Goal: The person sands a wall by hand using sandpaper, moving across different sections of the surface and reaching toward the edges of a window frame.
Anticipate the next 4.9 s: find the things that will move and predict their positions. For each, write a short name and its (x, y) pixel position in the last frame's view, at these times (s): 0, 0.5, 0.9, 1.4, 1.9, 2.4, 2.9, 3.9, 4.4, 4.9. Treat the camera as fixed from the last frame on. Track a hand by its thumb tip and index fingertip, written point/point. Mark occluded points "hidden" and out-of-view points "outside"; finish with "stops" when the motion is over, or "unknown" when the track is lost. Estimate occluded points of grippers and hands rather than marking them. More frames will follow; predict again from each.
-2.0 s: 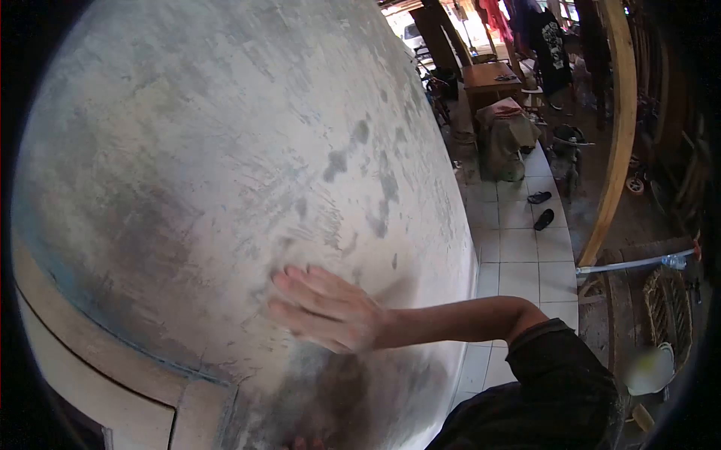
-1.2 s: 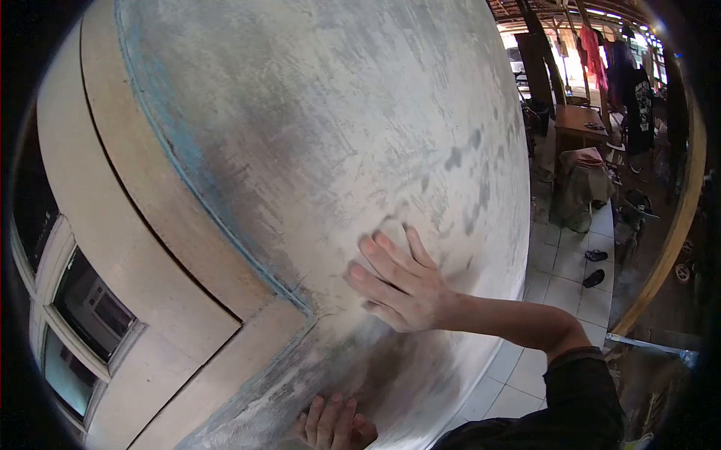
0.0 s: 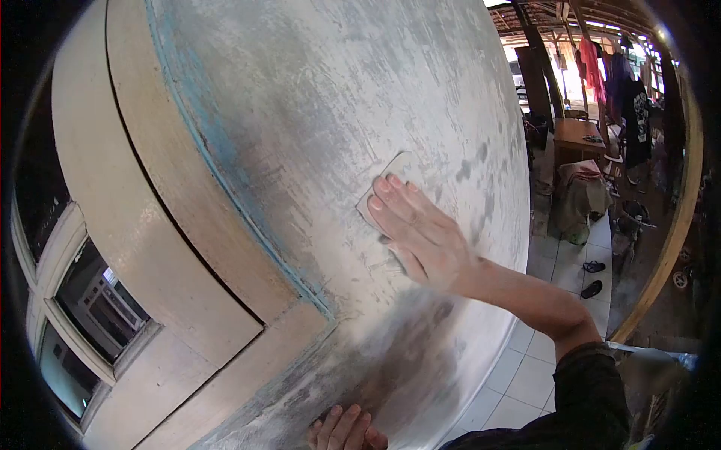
grey sandpaper sheet: (390, 192) (347, 129) (384, 142) (414, 166) (418, 193) (415, 117) (406, 114) (431, 164) (449, 113) (442, 99)
left hand: (368, 430)/(367, 415) (367, 436)/(364, 420) (361, 439)/(360, 425) (362, 438)/(364, 426) (362, 436)/(361, 424) (363, 440)/(360, 430) (363, 434)/(362, 427) (365, 437)/(365, 429) (363, 440)/(360, 425) (358, 441)/(355, 423)
right hand: (388, 226)/(371, 188) (356, 181)/(333, 128) (388, 189)/(367, 143) (402, 209)/(392, 163) (410, 225)/(397, 182) (406, 156)/(397, 108) (393, 155)/(388, 104) (429, 190)/(423, 154) (443, 144)/(443, 112) (437, 125)/(436, 96)

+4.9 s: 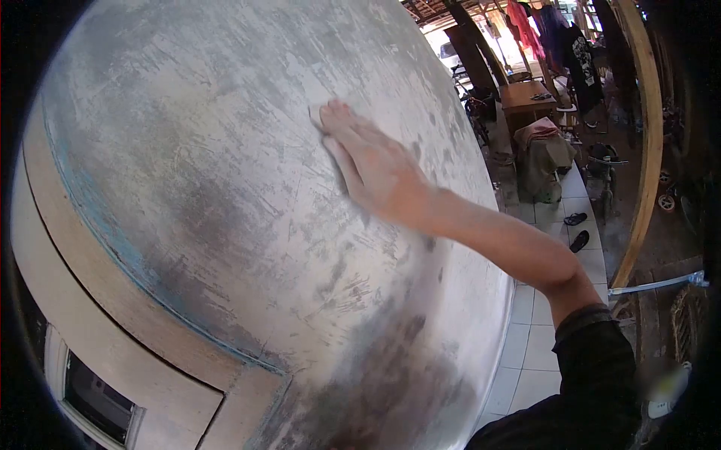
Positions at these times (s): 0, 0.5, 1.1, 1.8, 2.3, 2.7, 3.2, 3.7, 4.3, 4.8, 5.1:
grey sandpaper sheet: (333, 121) (353, 121) (372, 122) (386, 139) (384, 147) (365, 162) (347, 179) (284, 150) (260, 290) (282, 293) (287, 306)

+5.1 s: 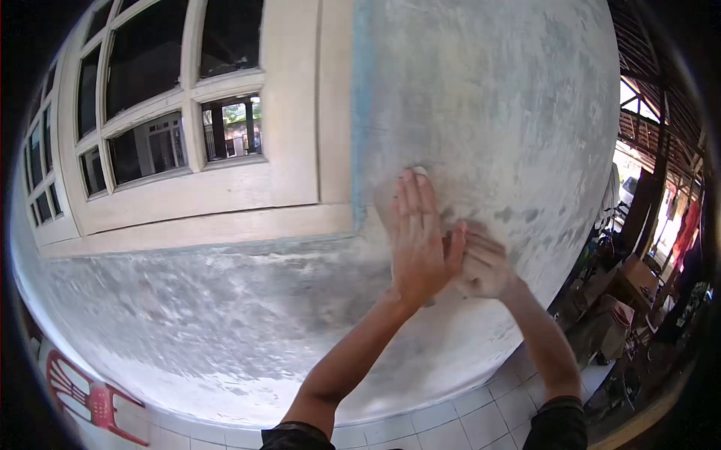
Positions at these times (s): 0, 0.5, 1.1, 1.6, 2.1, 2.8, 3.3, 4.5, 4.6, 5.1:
grey sandpaper sheet: (415, 202) (416, 181) (424, 128) (416, 157) (409, 148) (402, 138) (399, 157) (389, 170) (395, 208) (401, 186)
left hand: (456, 222)/(421, 177) (443, 180)/(439, 144) (438, 148)/(441, 106) (435, 175)/(430, 136) (430, 166)/(419, 128) (422, 151)/(413, 112) (421, 164)/(405, 127) (408, 183)/(398, 149) (405, 214)/(401, 182) (406, 201)/(406, 165)
right hand: (458, 256)/(451, 235) (497, 142)/(499, 137) (476, 130)/(477, 115) (481, 128)/(476, 110) (479, 135)/(480, 130) (480, 134)/(486, 142) (480, 135)/(486, 143) (476, 138)/(483, 143) (475, 142)/(484, 145) (481, 142)/(488, 147)

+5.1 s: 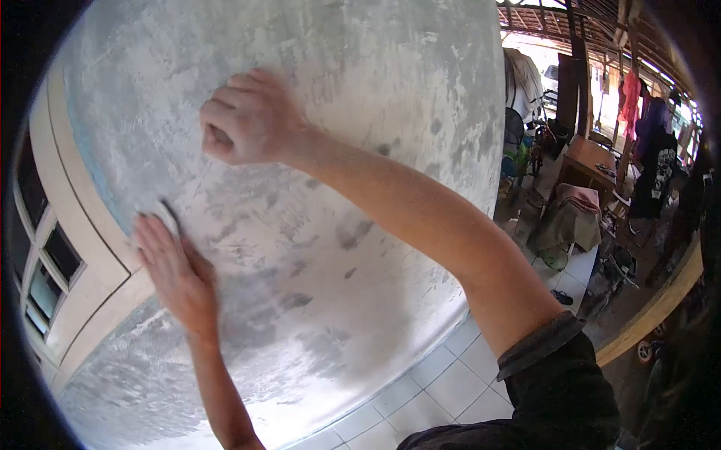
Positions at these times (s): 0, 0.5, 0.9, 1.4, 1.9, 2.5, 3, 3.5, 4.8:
grey sandpaper sheet: (157, 229) (163, 243) (168, 243) (185, 258) (176, 256) (180, 262) (163, 241) (137, 223) (181, 266)
left hand: (176, 236)/(146, 211) (180, 264)/(155, 229) (186, 259)/(164, 229) (203, 273)/(177, 243) (193, 271)/(170, 241) (200, 274)/(173, 248) (186, 248)/(156, 223) (162, 233)/(132, 205) (201, 268)/(170, 246)
right hand: (217, 123)/(221, 126) (211, 113)/(216, 110) (208, 114)/(214, 110) (209, 113)/(217, 107) (211, 114)/(216, 108) (211, 112)/(220, 107) (212, 113)/(216, 111) stops

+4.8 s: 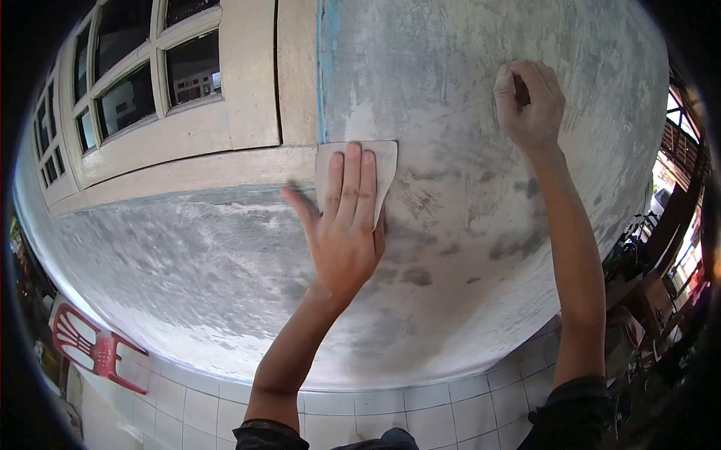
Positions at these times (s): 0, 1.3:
left hand: (377, 196)/(363, 152) (387, 181)/(368, 139)
right hand: (496, 71)/(502, 75) (528, 72)/(515, 64)

